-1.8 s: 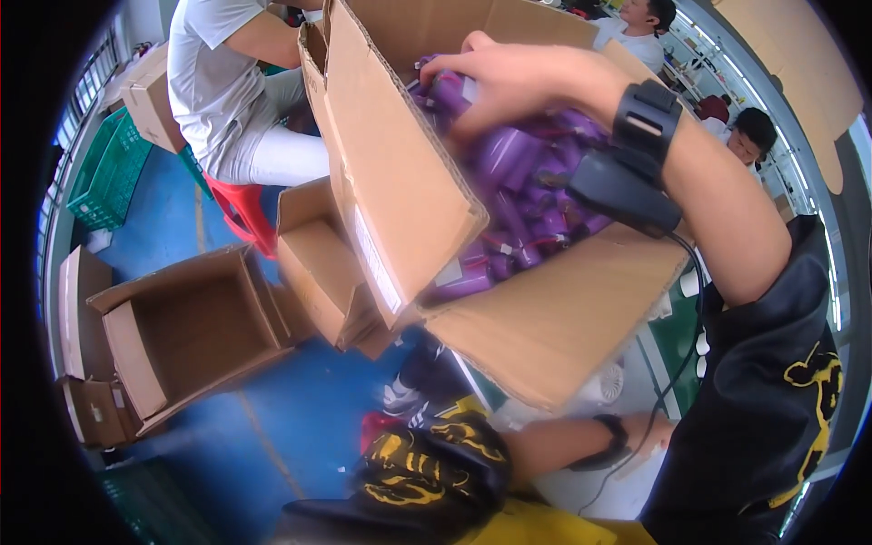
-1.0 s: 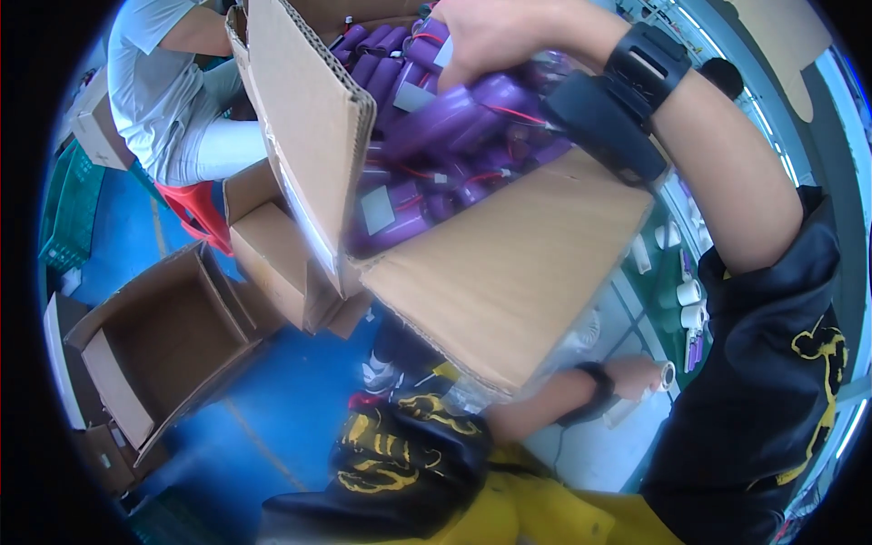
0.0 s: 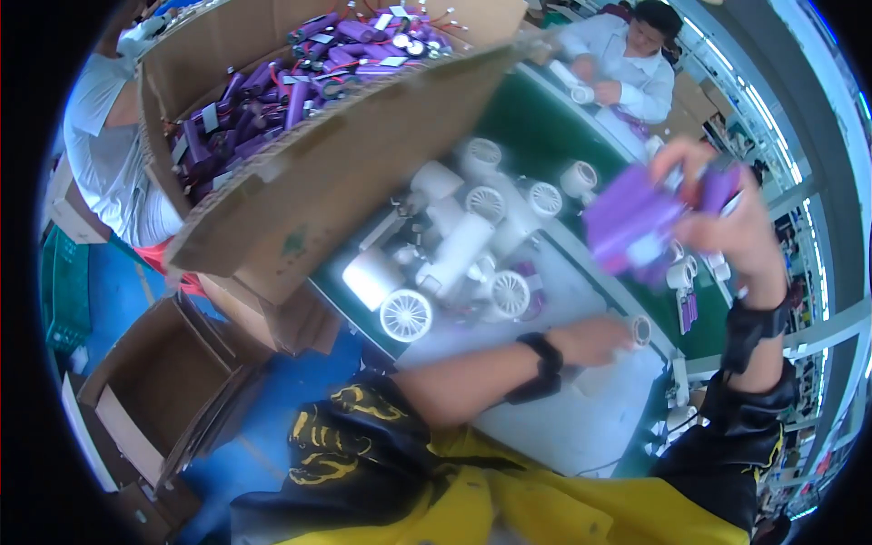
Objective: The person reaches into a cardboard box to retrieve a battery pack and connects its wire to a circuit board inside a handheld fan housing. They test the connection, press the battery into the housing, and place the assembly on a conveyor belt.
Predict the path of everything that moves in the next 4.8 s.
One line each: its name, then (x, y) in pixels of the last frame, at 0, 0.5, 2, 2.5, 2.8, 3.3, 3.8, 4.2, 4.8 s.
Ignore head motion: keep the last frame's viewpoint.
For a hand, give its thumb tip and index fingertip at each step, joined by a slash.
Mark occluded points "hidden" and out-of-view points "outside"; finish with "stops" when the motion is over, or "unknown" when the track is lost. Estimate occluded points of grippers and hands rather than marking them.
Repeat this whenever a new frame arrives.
bunch of purple battery packs: (654, 215) (566, 284) (547, 274) stops
white handheld fan housing: (613, 352) (574, 390) (610, 401) (607, 401) (587, 405) (600, 366) (605, 360) stops
purple battery pack with wire: hidden hidden (685, 383) (666, 381) (653, 379) (629, 375) (655, 396) (668, 381) (608, 408)
purple battery pack with wire: hidden hidden (569, 221) (571, 222) (574, 246) stops
left hand: (610, 355)/(625, 349) (592, 365)/(613, 356) (595, 400)/(596, 394) (587, 401)/(591, 393) (581, 391)/(586, 386) (586, 372)/(586, 364) (574, 380)/(588, 367) (572, 373)/(594, 373) (574, 384)/(589, 371)
right hand: (672, 231)/(664, 182) (573, 303)/(562, 262) (669, 390)/(682, 376) (572, 237)/(573, 213) (566, 257)/(572, 235) (608, 373)/(621, 364) (634, 394)/(644, 372) (688, 396)/(661, 365) (590, 395)/(610, 384)

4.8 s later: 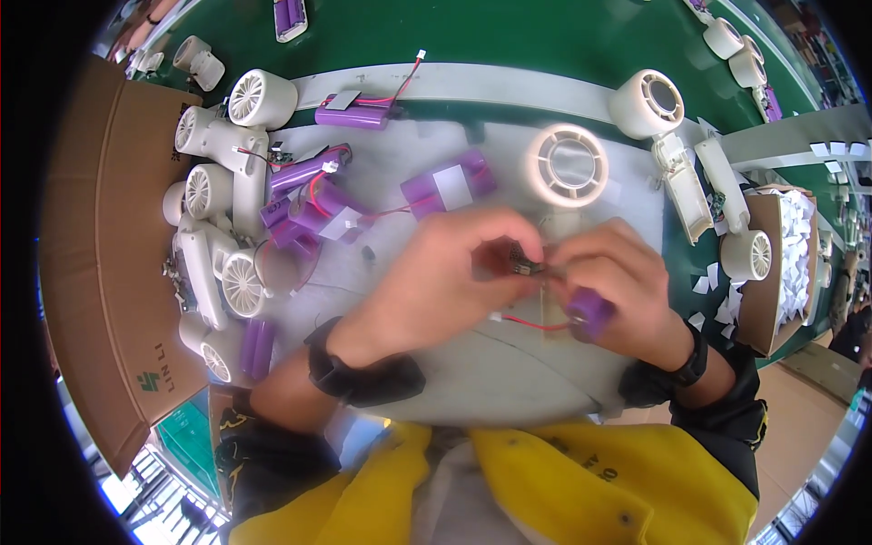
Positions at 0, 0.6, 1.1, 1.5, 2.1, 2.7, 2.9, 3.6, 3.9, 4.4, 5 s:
purple battery pack with wire: (590, 312) (588, 320) (625, 285) (606, 274) (606, 270) (610, 270) (608, 269) (601, 275) (604, 270) (609, 268) (610, 257)
left hand: (519, 289)/(531, 260) (516, 285)/(541, 266) (525, 286)/(534, 264) (522, 285)/(538, 261) (514, 283)/(538, 236) (530, 275)/(531, 222) (529, 264)/(534, 217) (525, 267)/(567, 223) (528, 265)/(556, 225) (529, 261)/(554, 237) (528, 261)/(554, 223)
right hand: (559, 292)/(573, 275) (560, 299)/(565, 280) (567, 275)/(576, 257) (545, 280)/(546, 261) (557, 275)/(546, 253) (564, 260)/(556, 241) (557, 267)/(553, 249) (557, 262)/(564, 231) (561, 254)/(572, 223) (563, 260)/(567, 221) (559, 248)/(569, 210)

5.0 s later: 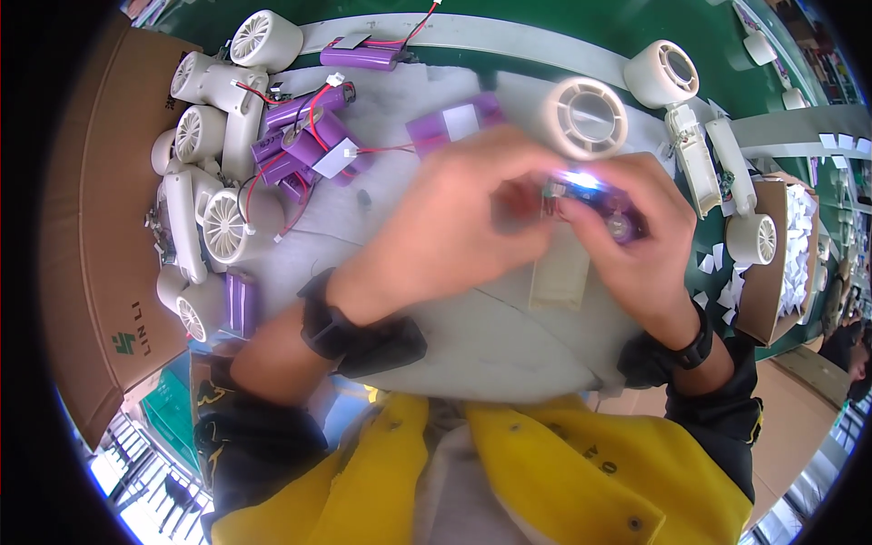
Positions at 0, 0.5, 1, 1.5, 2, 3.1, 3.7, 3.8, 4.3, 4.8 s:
white handheld fan housing: (575, 184) (570, 190) (571, 191) (572, 190) (570, 194) (552, 181) (555, 181) stops
purple battery pack with wire: (620, 221) (628, 225) (619, 239) (621, 237) (619, 236) (615, 220) (611, 220) (612, 218) (616, 221) (623, 222)
left hand: (534, 220)/(564, 179) (541, 217)/(570, 173) (543, 216)/(577, 174) (545, 218)/(579, 176) (541, 216)/(580, 176) (510, 216)/(571, 193) (517, 216)/(571, 195) (517, 214)/(571, 193) (519, 218)/(572, 194) (527, 219)/(574, 193)
right hand: (566, 208)/(580, 168) (578, 211)/(589, 182) (577, 212)/(586, 190) (575, 214)/(587, 195) (573, 208)/(585, 192) (642, 229)/(646, 209) (630, 244)/(635, 234) (633, 242)/(637, 232) (635, 248)/(638, 237) (657, 242)/(657, 228)

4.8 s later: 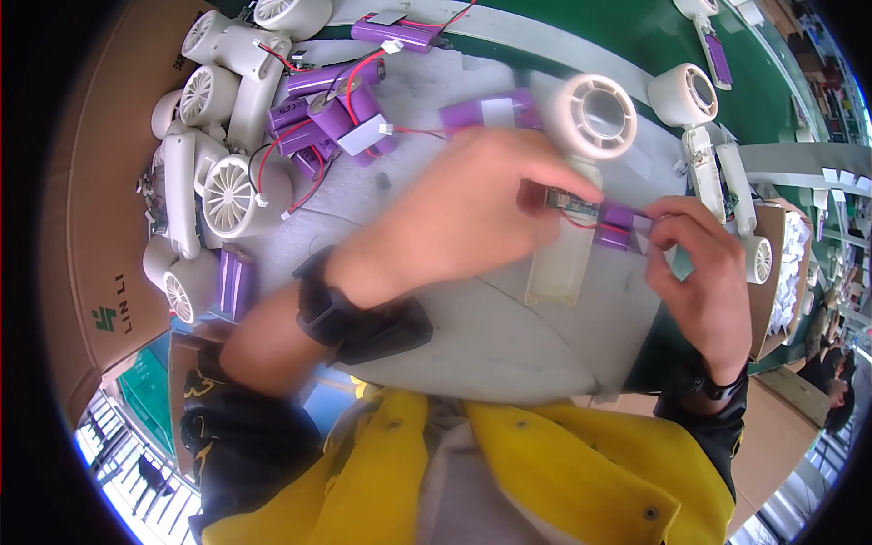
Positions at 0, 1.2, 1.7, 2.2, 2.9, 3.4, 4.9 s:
white handheld fan housing: (578, 184) (581, 184) (579, 181) (579, 179) (575, 179) (580, 175) outside
white handheld fan housing: (696, 139) (696, 139) (696, 139) (696, 139) (696, 139) (696, 139) (683, 157)
purple battery pack with wire: (631, 229) (642, 301) (589, 289) (565, 268) (565, 258) (562, 246) outside
purple battery pack with wire: (492, 114) (492, 114) (492, 114) (492, 114) (492, 114) (492, 114) (580, 150)
left hand: (541, 217)/(590, 196) (555, 227)/(591, 195) (548, 219)/(590, 194) (547, 219)/(599, 195) (544, 212)/(598, 193) (553, 247)/(599, 194) (609, 178)/(612, 102)
right hand: (661, 251)/(664, 238) (652, 375)/(610, 236) (598, 338)/(587, 236) (568, 318)/(580, 247) (569, 309)/(587, 263) (561, 295)/(588, 235) (666, 124)/(693, 81)

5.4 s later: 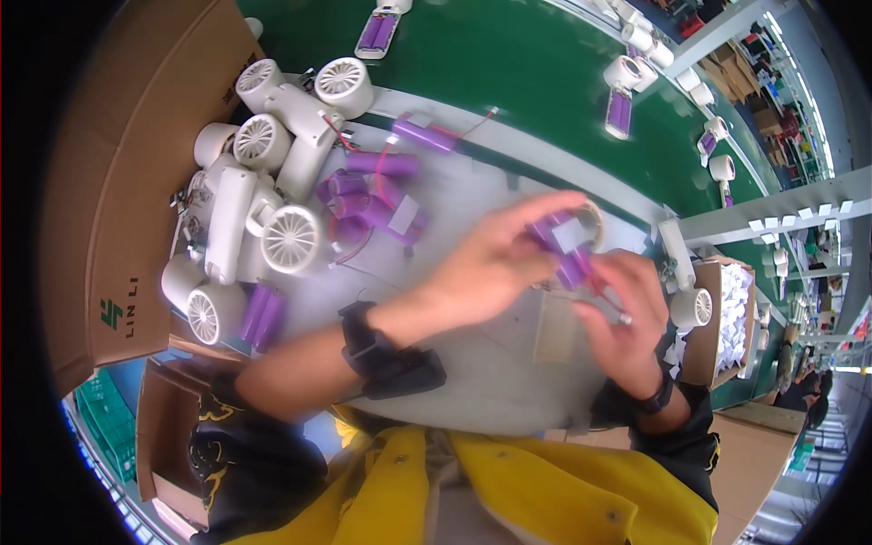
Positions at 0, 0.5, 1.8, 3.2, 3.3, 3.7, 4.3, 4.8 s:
white handheld fan housing: (565, 283) (567, 283) (567, 283) (562, 272) (562, 271) (560, 271) (563, 267) (564, 265)
purple battery pack with wire: (565, 241) (578, 260) (565, 276) (585, 308) (586, 307) (580, 313) (568, 319) (581, 307)
left hand: (565, 251)/(578, 200) (552, 256)/(579, 217) (566, 303)/(581, 279) (519, 318)/(541, 284) (519, 315)/(539, 282) (507, 304)/(542, 293) (526, 311)/(544, 299) (554, 309)/(538, 298)
right hand: (575, 295)/(596, 258) (615, 288)/(609, 273) (621, 293)/(606, 283) (540, 305)/(549, 288) (541, 303)/(548, 287) (541, 309)/(548, 296) (549, 311)/(551, 290) (545, 304)/(558, 282)

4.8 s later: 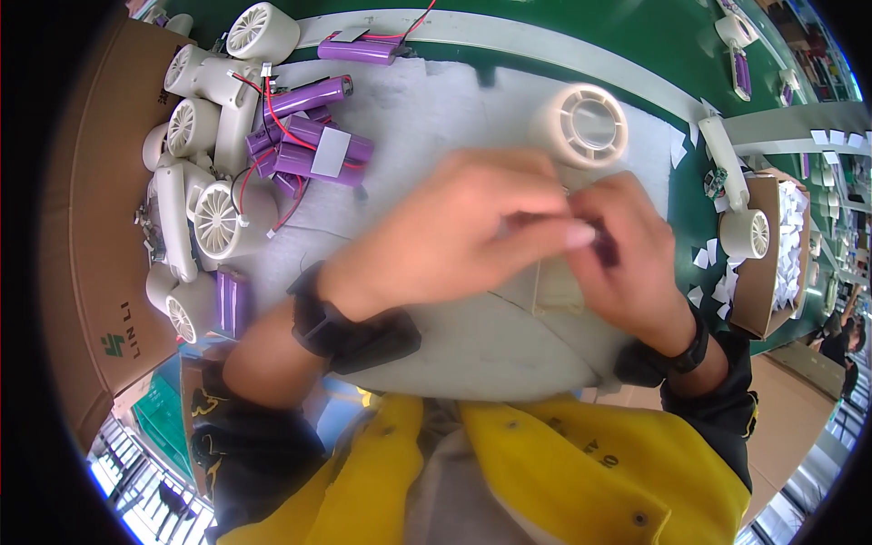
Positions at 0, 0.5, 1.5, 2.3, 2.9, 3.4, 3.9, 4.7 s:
white handheld fan housing: (575, 188) (573, 190) (572, 194) (571, 189) (568, 189) (572, 188) (569, 186) (557, 172)
purple battery pack with wire: (602, 245) (595, 254) (611, 254) (594, 267) (593, 262) (603, 265) (603, 260) (615, 223)
left hand: (567, 247)/(545, 235) (552, 230)/(550, 225) (533, 226)/(569, 187) (531, 216)/(567, 183) (529, 208)/(562, 189) (531, 221)/(568, 184) (529, 205)/(564, 178) (525, 196)/(567, 182)
right hand: (560, 237)/(572, 209) (571, 228)/(571, 217) (568, 236)/(565, 230) (565, 220)/(583, 177) (568, 211)/(579, 171) (581, 218)/(584, 191) (582, 211)/(584, 185) (619, 255)/(624, 205)

